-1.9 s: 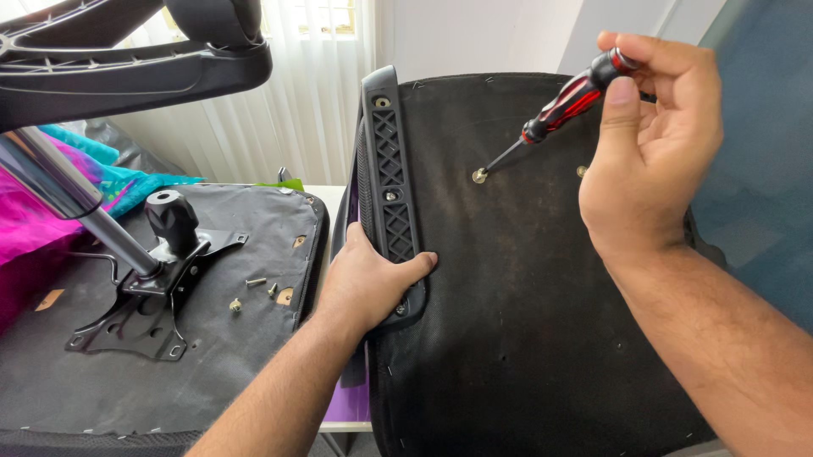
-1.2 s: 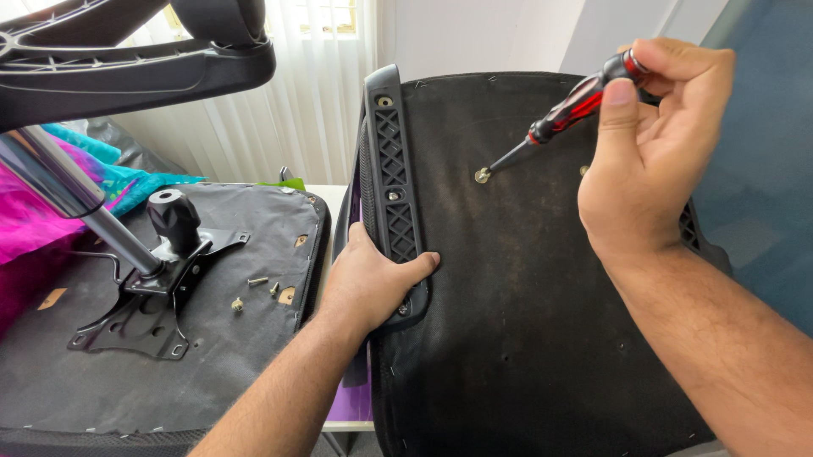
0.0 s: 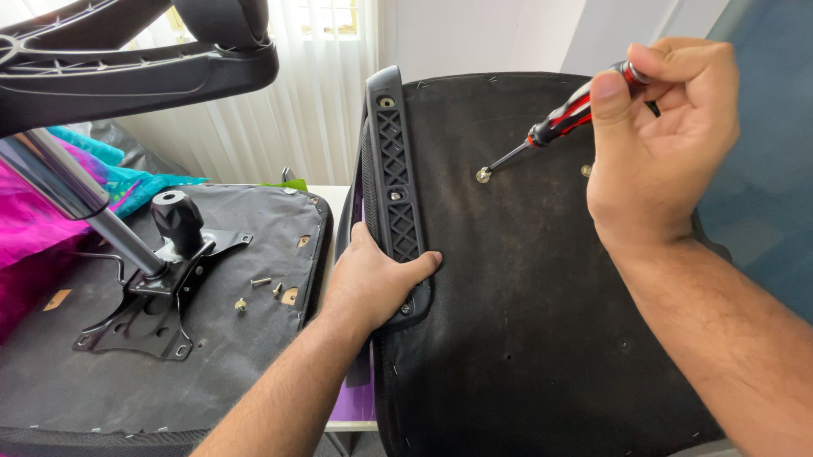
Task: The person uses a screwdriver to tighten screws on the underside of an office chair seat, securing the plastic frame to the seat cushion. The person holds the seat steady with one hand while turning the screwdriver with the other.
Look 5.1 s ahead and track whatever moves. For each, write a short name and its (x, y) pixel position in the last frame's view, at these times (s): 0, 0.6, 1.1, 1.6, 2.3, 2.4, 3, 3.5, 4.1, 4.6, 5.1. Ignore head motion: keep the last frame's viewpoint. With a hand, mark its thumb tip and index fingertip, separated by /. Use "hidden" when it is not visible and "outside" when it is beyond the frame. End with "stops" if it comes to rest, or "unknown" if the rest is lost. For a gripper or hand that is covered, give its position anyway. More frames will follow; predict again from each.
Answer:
red and black screwdriver: (567, 117) (560, 110) (553, 113) (547, 115) (559, 114) (562, 109) (563, 105) (582, 123) (565, 170) (559, 185) (553, 190)
black chair seat with armrests: (544, 259) (544, 259) (544, 259) (544, 259) (544, 259) (544, 259) (544, 259) (547, 245) stops
left hand: (435, 260)/(371, 238) (437, 259)/(372, 237) (436, 259)/(375, 240) (437, 259)/(374, 239) (436, 258)/(375, 238) (435, 259)/(374, 238) (435, 258)/(373, 237) (431, 240)/(379, 223) (429, 227)/(398, 230) (429, 222)/(377, 159) (479, 182)/(475, 161)
right hand: (595, 72)/(632, 59) (579, 77)/(612, 47) (571, 77)/(594, 44) (559, 81)/(588, 58) (581, 78)/(600, 64) (591, 71)/(608, 59) (594, 74)/(634, 49) (632, 105)/(648, 79) (614, 191)/(625, 184) (597, 201)/(612, 194) (591, 212)/(604, 204)

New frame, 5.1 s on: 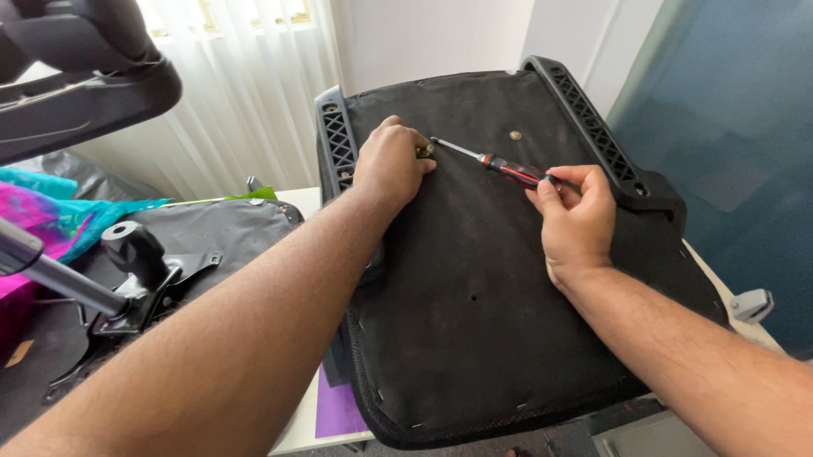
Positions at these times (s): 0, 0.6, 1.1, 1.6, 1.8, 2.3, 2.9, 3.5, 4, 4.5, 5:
red and black screwdriver: (503, 166) (502, 167) (501, 169) (497, 169) (498, 170) (497, 174) (498, 184) (543, 149) (602, 100) (607, 110) (607, 80)
black chair seat with armrests: (502, 218) (502, 218) (502, 218) (502, 218) (502, 218) (502, 218) (502, 228) (500, 200) (506, 218) (512, 220) (512, 220)
brass screw with washer: (424, 150) (427, 144) (387, 146) (327, 224) (304, 253) (248, 325) stops
brass screw with washer: (514, 135) (514, 135) (514, 135) (514, 135) (514, 135) (514, 135) (514, 135) (514, 135) (514, 135) (514, 135) (538, 130)
left hand: (430, 168)/(425, 146) (430, 151)/(417, 141) (400, 147)/(396, 136) (222, 301)/(202, 290) (234, 332)/(200, 319) (362, 231)/(334, 201) (393, 226)/(340, 242) (370, 204)/(327, 216) (374, 222)/(328, 227) (377, 224)/(326, 233) (378, 231)/(323, 234)
right hand: (542, 183)/(554, 174) (540, 183)/(551, 174) (540, 185)/(553, 175) (535, 187)/(548, 178) (535, 186)/(548, 177) (535, 197)/(542, 183) (521, 205)/(532, 189) (575, 159)/(582, 140) (621, 88)/(630, 74) (631, 97)/(644, 86) (620, 58)/(641, 36)

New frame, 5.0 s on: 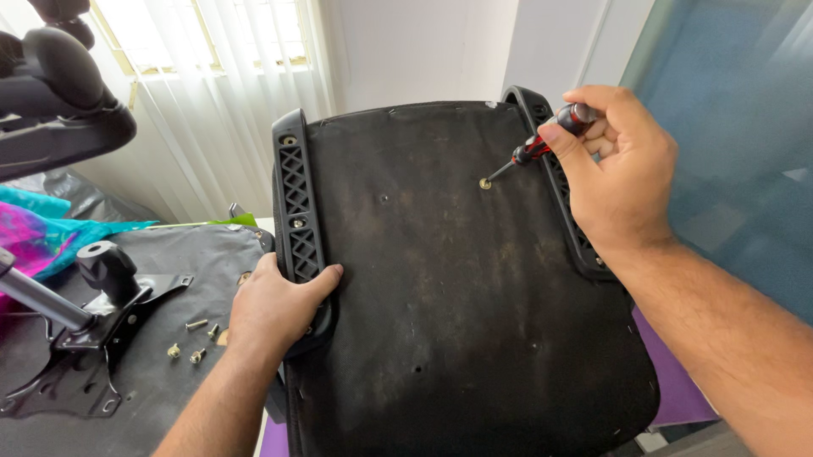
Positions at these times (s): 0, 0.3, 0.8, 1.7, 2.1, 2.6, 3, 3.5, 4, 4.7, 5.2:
red and black screwdriver: (536, 145) (531, 137) (518, 134) (521, 133) (516, 119) (495, 132) (500, 122) (515, 124) (511, 125) (516, 121) (516, 116)
right hand: (546, 127)/(563, 109) (542, 116)/(556, 81) (519, 109)/(522, 75) (537, 99)/(539, 83) (513, 80)/(524, 54) (500, 99)/(501, 76) (509, 82)/(507, 64) (525, 70)/(531, 58) (532, 86)/(534, 74) (527, 89)/(547, 81) (539, 81)/(541, 63)

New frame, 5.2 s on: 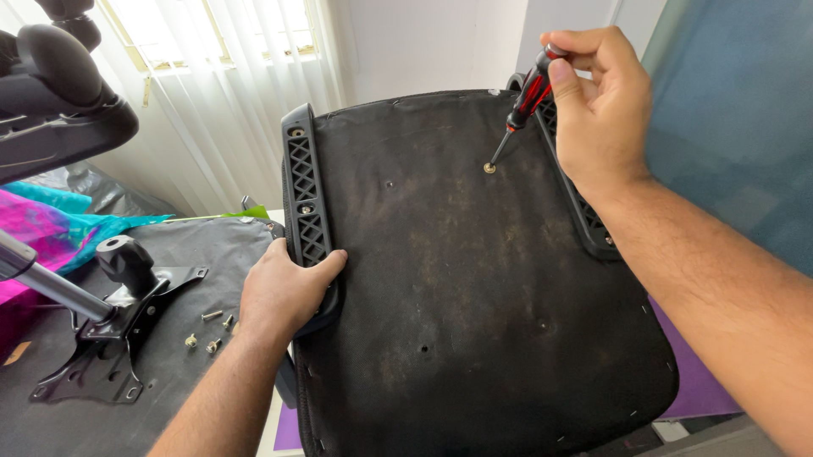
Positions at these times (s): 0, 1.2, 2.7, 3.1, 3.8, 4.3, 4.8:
red and black screwdriver: (527, 100) (536, 99) (523, 116) (513, 110) (534, 107) stops
right hand: (552, 63)/(554, 44) (564, 73)/(570, 50) (529, 76)/(548, 76) (523, 78)/(532, 61) (546, 65)/(566, 49) (566, 65)/(562, 44) (557, 73)/(556, 45)

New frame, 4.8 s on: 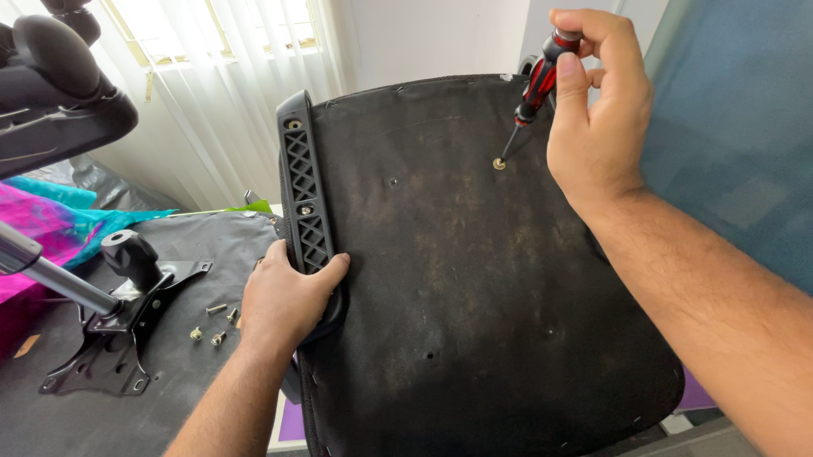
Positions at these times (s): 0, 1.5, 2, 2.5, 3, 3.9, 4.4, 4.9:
red and black screwdriver: (536, 91) (538, 102) (542, 102) (545, 101) (553, 95) (540, 102) stops
right hand: (563, 60)/(561, 30) (554, 45)/(566, 37) (556, 52)/(580, 41) (561, 47)/(586, 43) (603, 47)/(591, 29) (562, 48)/(579, 50) (576, 65)/(581, 52) (568, 65)/(589, 59)

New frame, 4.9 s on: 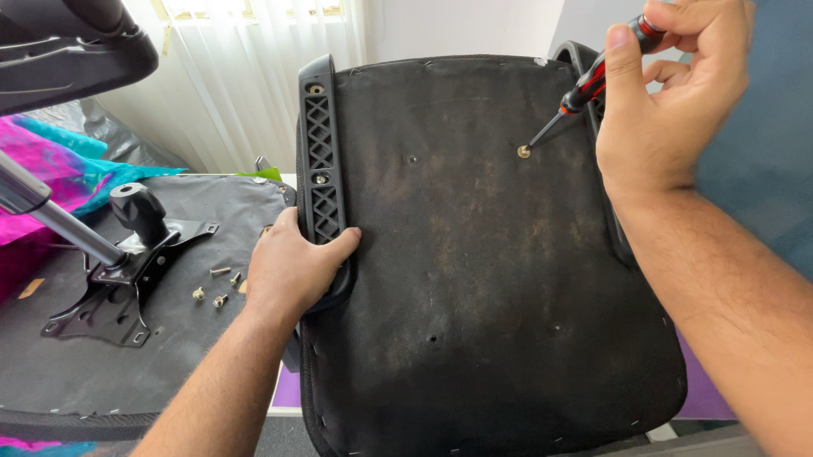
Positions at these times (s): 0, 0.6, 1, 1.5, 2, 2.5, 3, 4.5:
red and black screwdriver: (588, 84) (596, 75) (593, 78) (590, 75) (584, 71) (596, 78) (597, 75) (600, 71)
right hand: (620, 41)/(647, 35) (645, 33)/(655, 4) (634, 16)/(645, 22) (615, 15)/(643, 14) (612, 17)/(631, 8) (655, 26)/(652, 16) (653, 18)/(651, 6) (648, 21)/outside

